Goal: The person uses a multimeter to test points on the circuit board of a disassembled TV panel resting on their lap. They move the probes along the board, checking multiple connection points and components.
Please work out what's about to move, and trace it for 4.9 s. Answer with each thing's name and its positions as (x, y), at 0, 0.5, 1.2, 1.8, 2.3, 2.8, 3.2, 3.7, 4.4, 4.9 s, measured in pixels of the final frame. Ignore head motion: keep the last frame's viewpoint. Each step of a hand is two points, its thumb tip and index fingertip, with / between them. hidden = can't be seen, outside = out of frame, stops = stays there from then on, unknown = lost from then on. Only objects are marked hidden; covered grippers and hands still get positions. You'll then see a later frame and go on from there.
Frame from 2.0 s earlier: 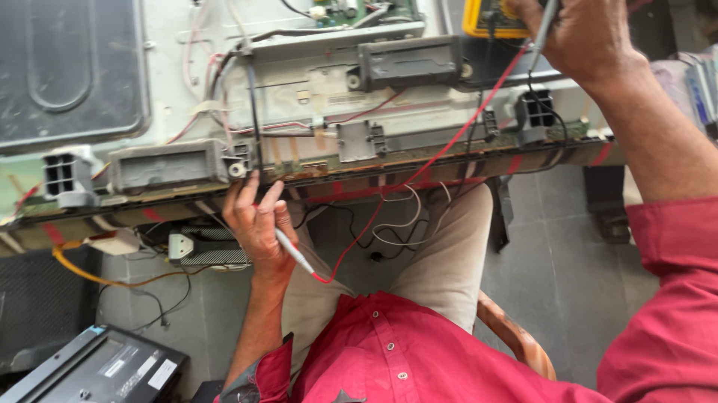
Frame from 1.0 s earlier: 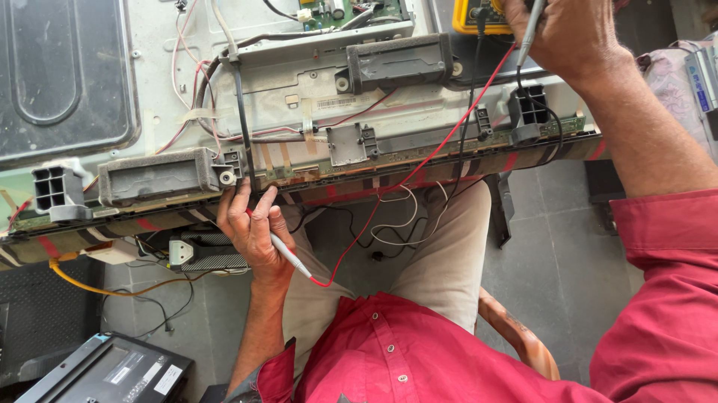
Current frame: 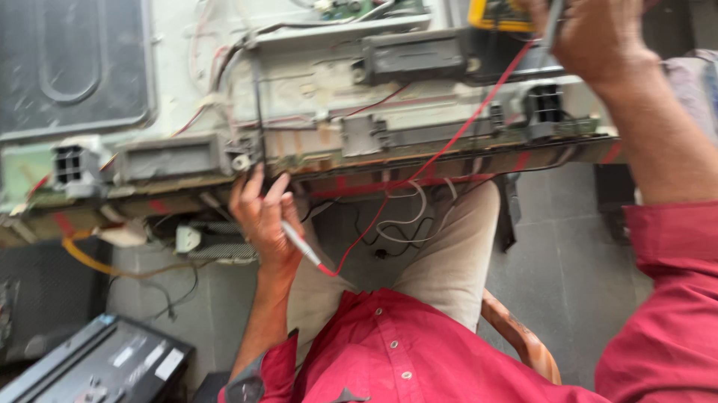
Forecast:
red-tipped multimeter probe: (298, 241) (315, 270) (474, 223) (384, 268) (394, 253) (334, 262) (332, 258) (363, 263) (350, 257) (322, 266)
grey multimeter probe with black lead: (552, 25) (553, 123) (554, 272) (381, 273) (371, 267) (296, 285) (296, 279) (340, 288) (325, 290) (285, 288)
black power cord with plug: (263, 140) (263, 140) (325, 223) (267, 257) (352, 263) (239, 270) (251, 304) (256, 255) (257, 312) (190, 308)
left hand: (289, 192)/(287, 176) (314, 242)/(307, 233) (336, 234)/(328, 224) (309, 218)/(333, 224) (230, 320)/(216, 303) (277, 335)/(281, 316) (258, 349)/(264, 342) (179, 279)/(144, 263) (223, 187)/(236, 154) (267, 308)/(256, 282)

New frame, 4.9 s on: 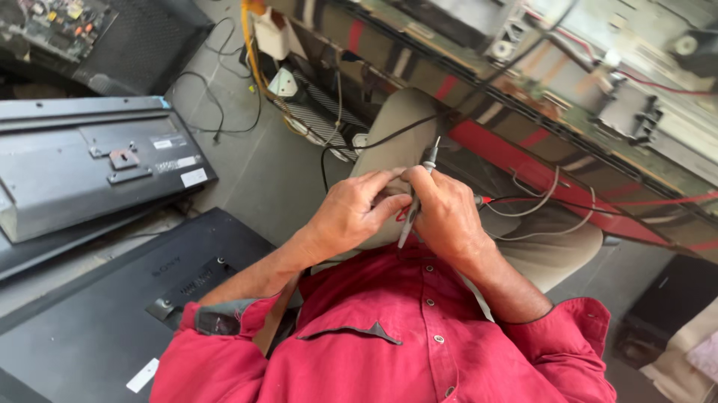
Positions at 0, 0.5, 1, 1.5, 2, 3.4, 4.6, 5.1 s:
red-tipped multimeter probe: (469, 201) (464, 207) (386, 215) (423, 170) (402, 183) (374, 171) hidden (501, 242)
grey multimeter probe with black lead: (417, 196) (424, 200) (318, 241) (408, 223) (409, 175) (377, 164) (411, 198) (515, 239)
black power cord with plug: (331, 151) (274, 184) (275, 196) (323, 193) (328, 201) (313, 163) (352, 148) (413, 146)
left hand: (408, 203)/(407, 172) (143, 150)/(160, 180) (369, 193)/(371, 206) (339, 207)/(362, 189) (335, 212)/(350, 175) (262, 34)/(231, 19) (298, 57)/(260, 30) (482, 195)/(508, 168)
right hand: (406, 201)/(408, 179) (413, 193)/(417, 186) (324, 255)/(317, 247) (382, 208)/(380, 191) (378, 159)/(369, 154) (353, 158)/(349, 146) (384, 183)/(387, 166) (486, 233)/(496, 211)

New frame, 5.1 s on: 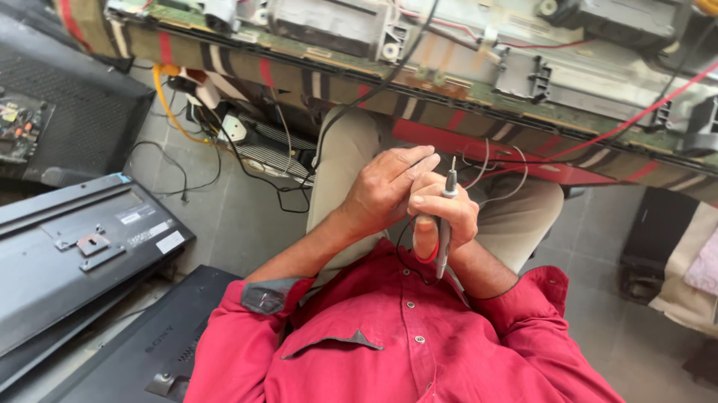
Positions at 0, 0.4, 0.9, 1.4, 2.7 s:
red-tipped multimeter probe: (435, 224) (391, 142) (401, 115) (460, 195) (613, 206)
grey multimeter probe with black lead: (447, 218) (495, 201) (552, 211) (460, 215) hidden
left hand: (421, 185)/(432, 154) (417, 118)/(420, 92) (437, 106)/(445, 86) (484, 181)/(495, 150) unknown
right hand: (421, 219)/(423, 197) (459, 179)/(489, 158) (537, 172)/(546, 151) (456, 196)/(477, 171) (587, 189)/(591, 173)

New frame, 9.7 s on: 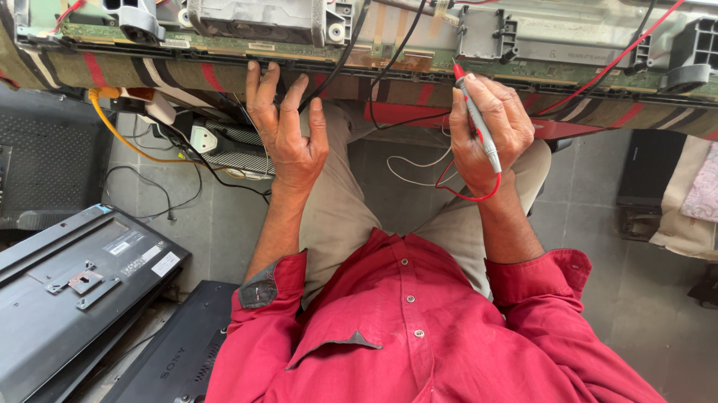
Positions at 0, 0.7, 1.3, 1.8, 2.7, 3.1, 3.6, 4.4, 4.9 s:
red-tipped multimeter probe: (477, 118) (478, 118) (479, 118) (479, 116) (479, 116) (480, 116) (481, 114) (484, 124) (498, 138)
right hand: (456, 89)/(469, 77) (457, 90)/(472, 76) (457, 89)/(471, 78) (456, 88)/(470, 76) (457, 87)/(472, 75) (457, 88)/(471, 77) (456, 86)/(472, 74) (457, 94)/(471, 84) (477, 105)/(488, 100)

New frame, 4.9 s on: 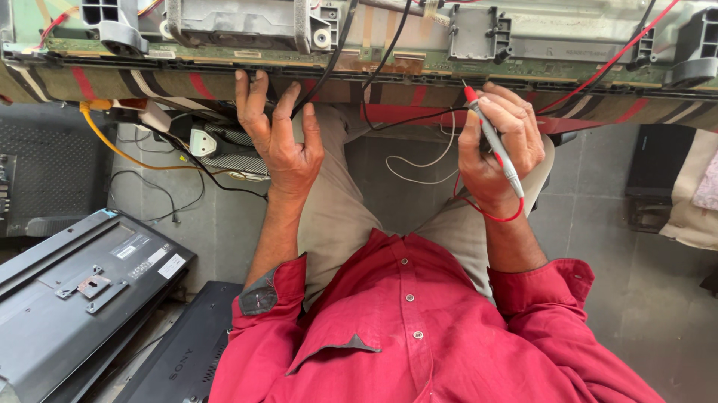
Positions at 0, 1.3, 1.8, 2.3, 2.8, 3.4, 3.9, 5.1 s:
red-tipped multimeter probe: (494, 141) (465, 128) (465, 129) (467, 145) (524, 159) (560, 156) (586, 162) (562, 143)
right hand: (472, 107)/(482, 103) (441, 98)/(451, 89) (443, 98)/(453, 85) (446, 112)/(456, 104) (503, 126)/(517, 121) (545, 121)/(560, 116) (571, 126)/(587, 122) (545, 110)/(560, 103)

